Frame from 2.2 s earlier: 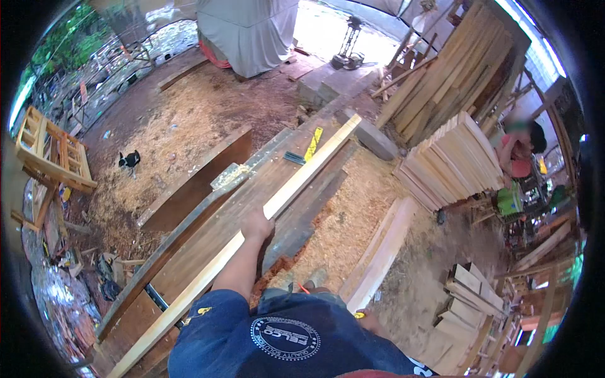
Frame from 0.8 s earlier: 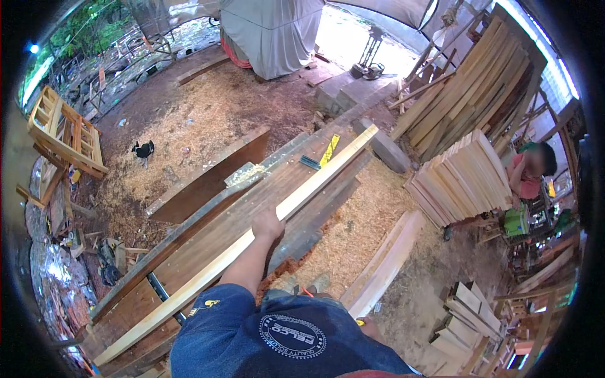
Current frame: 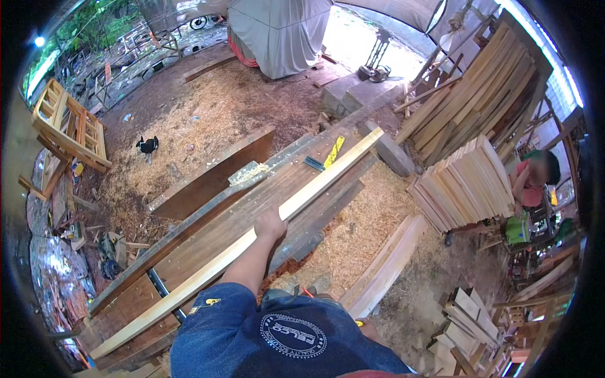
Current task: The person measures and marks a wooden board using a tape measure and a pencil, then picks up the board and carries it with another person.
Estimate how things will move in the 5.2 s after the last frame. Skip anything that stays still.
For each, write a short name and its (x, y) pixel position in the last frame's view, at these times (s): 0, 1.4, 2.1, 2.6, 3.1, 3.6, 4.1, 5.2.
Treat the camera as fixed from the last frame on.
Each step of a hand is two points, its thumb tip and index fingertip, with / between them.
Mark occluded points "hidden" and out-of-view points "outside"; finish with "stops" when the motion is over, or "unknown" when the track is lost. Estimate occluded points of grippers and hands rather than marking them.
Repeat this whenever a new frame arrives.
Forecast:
yellow tape measure: (359, 323) (358, 321) (350, 324) (349, 328) (352, 331) (353, 331) (356, 329) (373, 330)
right hand: (349, 328)/(355, 321) (348, 328)/(354, 320) (344, 324)/(350, 319) (343, 329)/(349, 322) (348, 333)/(355, 327) (347, 335)/(354, 328) (349, 331)/(356, 324) (368, 330)/(374, 325)

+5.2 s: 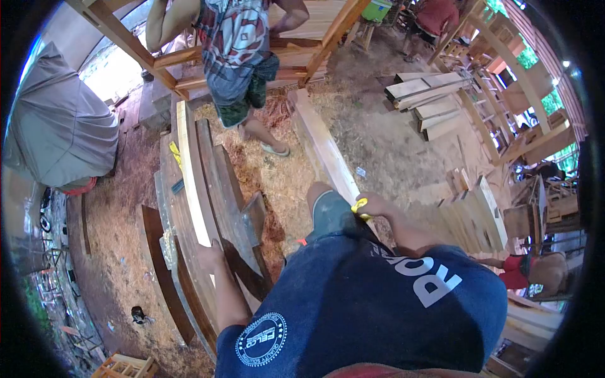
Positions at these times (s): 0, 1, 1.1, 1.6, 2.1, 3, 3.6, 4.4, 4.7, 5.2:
yellow tape measure: (361, 207) (372, 195) (368, 195) (352, 174) (345, 184) (346, 183) (338, 168) (319, 106) (295, 84) outside
left hand: (214, 241)/(201, 245) (209, 242)/(199, 250) (210, 245)/(198, 249) (209, 247)/(202, 251) (209, 247)/(198, 249) (210, 245)/(199, 250) (213, 239)/(199, 246) (189, 126)/(178, 131) (187, 98)/(178, 105) (182, 88)/(177, 96)
right hand: (357, 213)/(357, 202) (363, 192)/(365, 194) (357, 193)/(360, 195) (347, 183)/(351, 182) (338, 188)/(337, 186) (337, 183)/(344, 185) (332, 173)/(341, 170) (313, 106)/(322, 108) (288, 84)/(295, 85) (249, 1)/outside

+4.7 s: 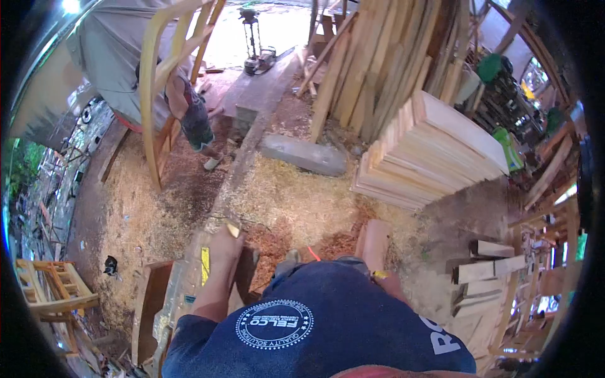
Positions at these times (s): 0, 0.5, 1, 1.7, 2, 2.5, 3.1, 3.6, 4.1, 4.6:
yellow tape measure: (380, 276) (419, 119) (439, 88) (434, 99) stops
left hand: (244, 234)/(230, 229) (243, 215)/(233, 214) (248, 229)/(224, 226) (250, 230)/(227, 231) (242, 228)/(224, 230) (220, 224)/(221, 235) (216, 230)/(220, 238) stops
right hand: (372, 280)/(378, 278) (410, 120)/(422, 109) (433, 87)/(443, 85) (432, 94)/(437, 94) (432, 96)/(438, 97) (384, 89)/(384, 86) (341, 181)/(343, 180) (338, 184)/(342, 185) (332, 183)/(334, 185) (334, 184)/(332, 182)

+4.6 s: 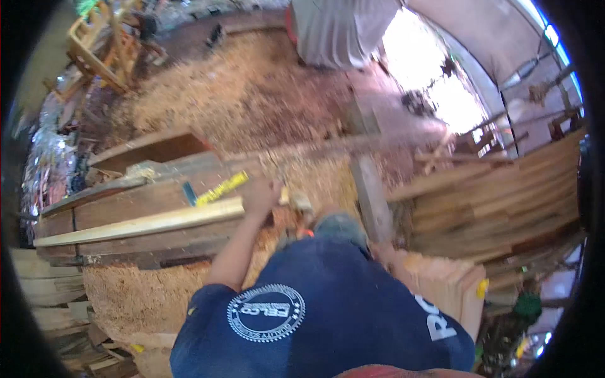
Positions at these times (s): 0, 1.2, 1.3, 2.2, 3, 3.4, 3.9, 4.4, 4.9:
right hand: (373, 252)/(373, 248) (375, 250)/(373, 253) (375, 250)/(374, 254) (373, 248)/(371, 251) (376, 242)/(377, 249) (376, 250)/(378, 252) (373, 247)/(372, 249) (372, 264)/(369, 266) (375, 255)/(376, 254)

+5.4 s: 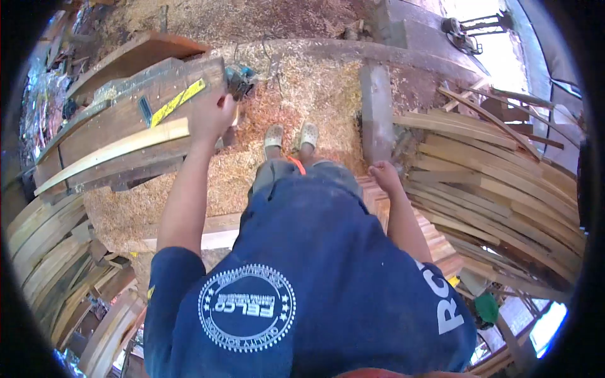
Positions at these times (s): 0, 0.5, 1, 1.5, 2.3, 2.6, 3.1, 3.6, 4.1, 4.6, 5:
right hand: (370, 169)/(375, 167) (377, 186)/(377, 188) (389, 153)/(388, 156) (382, 183)/(382, 187) (384, 167)/(383, 169) (383, 166)/(383, 167) (381, 176)/(379, 178) (373, 176)/(373, 179) (368, 164)/(368, 167) (372, 151)/(374, 151) (373, 165)/(377, 170)

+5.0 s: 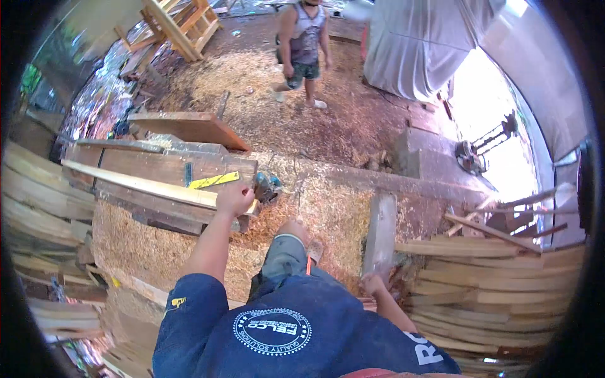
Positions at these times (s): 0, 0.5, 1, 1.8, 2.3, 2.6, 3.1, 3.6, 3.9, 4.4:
left hand: (251, 192)/(247, 193) (235, 210)/(230, 204) (226, 310)/(226, 310) (223, 342)/(228, 340) (182, 338)/(187, 337) (179, 346)/(185, 346) (181, 362)/(185, 361) outside (160, 371)/(166, 372) (116, 367)/(120, 367)
right hand: (360, 278)/(363, 284) (343, 245)/(345, 250) (301, 251)/(308, 256) (192, 262)/(204, 259) (147, 245)/(150, 243) (163, 252)/(165, 249) (129, 323)/(131, 319) (125, 323)/(124, 320) (122, 322)/(123, 319) (83, 326)/(84, 325)

